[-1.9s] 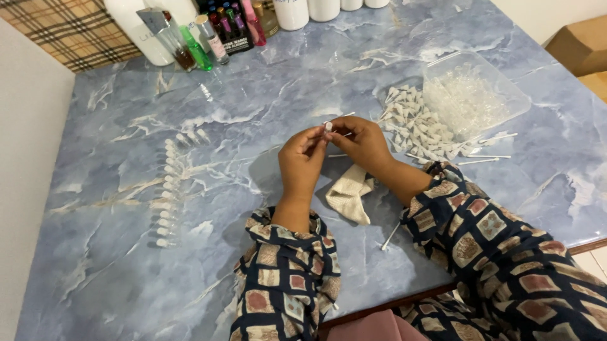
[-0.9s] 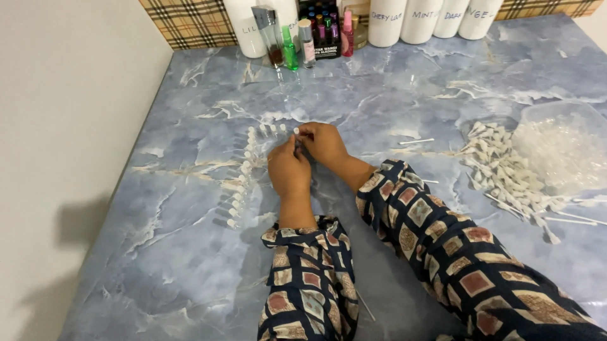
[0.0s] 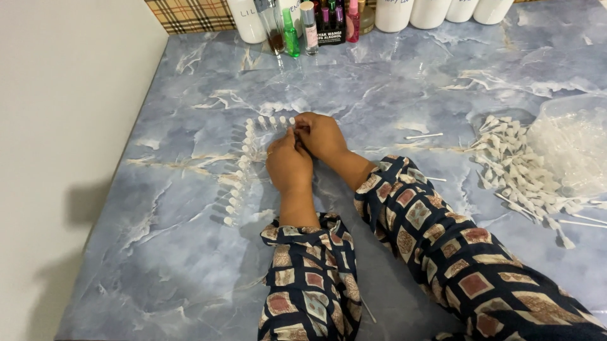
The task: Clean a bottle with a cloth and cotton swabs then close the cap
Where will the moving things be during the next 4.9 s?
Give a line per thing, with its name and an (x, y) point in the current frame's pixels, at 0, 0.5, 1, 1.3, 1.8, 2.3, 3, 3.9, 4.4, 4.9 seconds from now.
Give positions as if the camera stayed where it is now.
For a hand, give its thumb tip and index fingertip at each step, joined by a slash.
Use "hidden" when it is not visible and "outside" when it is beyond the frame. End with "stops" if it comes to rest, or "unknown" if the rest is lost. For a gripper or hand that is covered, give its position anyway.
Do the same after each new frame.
left hand: (296, 148)/(290, 132) (296, 147)/(289, 133) (296, 147)/(290, 132) (296, 148)/(291, 133) (313, 145)/(315, 131) (405, 161)/(405, 148) (415, 165)/(415, 153) stops
right hand: (300, 132)/(294, 123) (297, 135)/(293, 126) (298, 134)/(294, 125) (298, 134)/(294, 124) (321, 132)/(317, 113) (409, 154)/(406, 139) (418, 165)/(415, 147) stops

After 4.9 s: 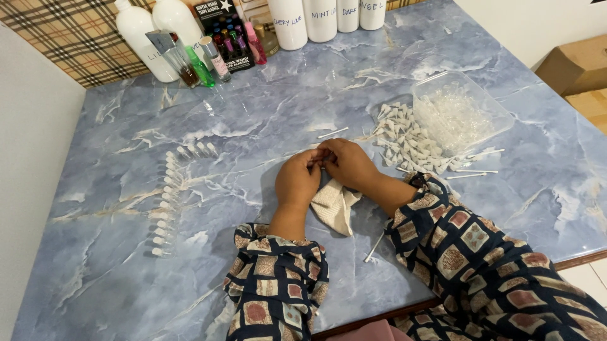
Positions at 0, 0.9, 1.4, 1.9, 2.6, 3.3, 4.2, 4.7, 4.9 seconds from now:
small clear uncapped vial: hidden hidden hidden hidden (447, 83) (340, 126) (322, 130) stops
left hand: (320, 166)/(319, 153) (413, 88)/(419, 63) (436, 121)/(438, 110) (449, 116)/(446, 106) (444, 101)/(450, 85) (337, 134)/(335, 123) (318, 136)/(321, 130) (322, 138)/(317, 129) (323, 138)/(316, 129)
right hand: (327, 163)/(319, 148) (431, 79)/(432, 56) (465, 108)/(459, 97) (450, 113)/(448, 104) (455, 93)/(451, 89) (345, 129)/(341, 121) (323, 139)/(320, 117) stops

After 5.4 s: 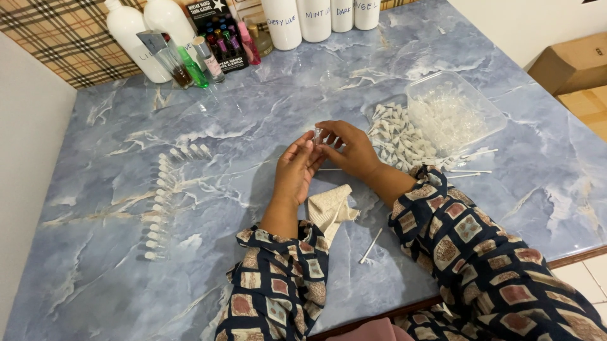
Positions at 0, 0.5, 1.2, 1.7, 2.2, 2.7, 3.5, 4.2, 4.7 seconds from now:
right hand: (318, 146)/(317, 124) (317, 149)/(316, 127) (322, 140)/(317, 130) (323, 136)/(320, 124) (323, 137)/(318, 126) (321, 141)/(317, 127) (318, 146)/(319, 127) (321, 143)/(320, 137) (323, 134)/(318, 126)

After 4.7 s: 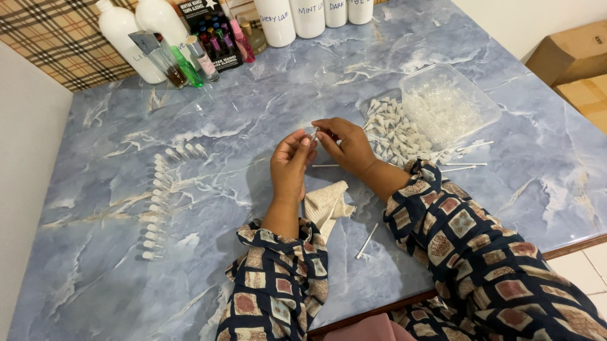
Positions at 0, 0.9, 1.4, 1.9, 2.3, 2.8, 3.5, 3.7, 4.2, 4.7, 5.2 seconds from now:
right hand: (318, 131)/(313, 123) (310, 142)/(309, 130) (313, 139)/(311, 130) (315, 135)/(313, 123) (318, 137)/(315, 129) (316, 143)/(317, 137) (317, 137)/(312, 127) (317, 137)/(311, 127) (315, 139)/(310, 127) (313, 139)/(310, 127) (312, 140)/(309, 132)

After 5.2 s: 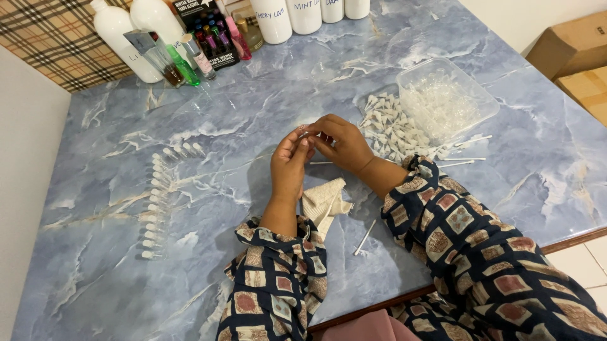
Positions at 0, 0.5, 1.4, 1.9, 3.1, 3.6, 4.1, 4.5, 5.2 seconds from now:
small clear uncapped vial: (303, 133) (306, 134) (306, 134) (309, 129) (272, 133) (278, 136) (298, 138) (298, 131) hidden
cream cloth: (324, 202) (324, 202) (324, 202) (324, 202) (328, 213) (334, 206) (316, 132) (316, 147) (317, 158)
left hand: (306, 141)/(303, 125) (308, 140)/(302, 128) (308, 142)/(295, 126) (313, 141)/(303, 126) (277, 140)/(268, 127) (284, 140)/(276, 128) (302, 143)/(294, 128) (304, 141)/(295, 125) (317, 148)/(307, 127)
right hand: (310, 137)/(307, 128) (313, 138)/(310, 130) (313, 134)/(311, 125) (313, 130)/(311, 119) (317, 205)/(304, 190) (326, 200)/(323, 193) (315, 132)/(323, 127) (314, 139)/(309, 139) (315, 134)/(318, 130)

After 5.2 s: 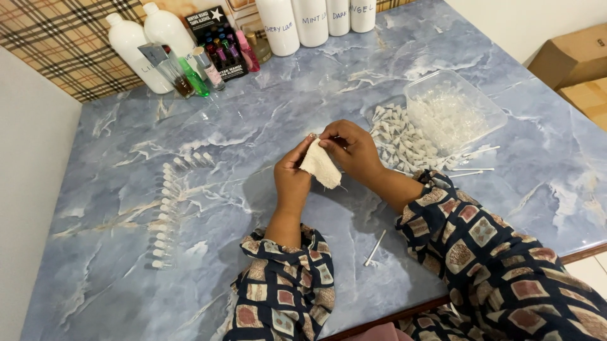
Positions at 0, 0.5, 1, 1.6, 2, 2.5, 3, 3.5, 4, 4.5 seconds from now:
cream cloth: (321, 164) (320, 164) (319, 164) (321, 162) (319, 158) (320, 156) (323, 158) (325, 160) (325, 160) (310, 147)
left hand: (321, 154)/(311, 134) (320, 155)/(310, 135) (315, 152)/(308, 137) (313, 153)/(308, 136) (310, 148)/(304, 138) (303, 145)/(302, 137) (307, 148)/(304, 140) stops
right hand: (319, 141)/(322, 137) (318, 141)/(321, 136) (318, 140)/(320, 137) (314, 144)/(316, 134) (314, 149)/(312, 135) (314, 148)/(311, 139) (315, 147)/(313, 139) (319, 147)/(317, 138) (318, 148)/(316, 139) (311, 152)/(306, 143)

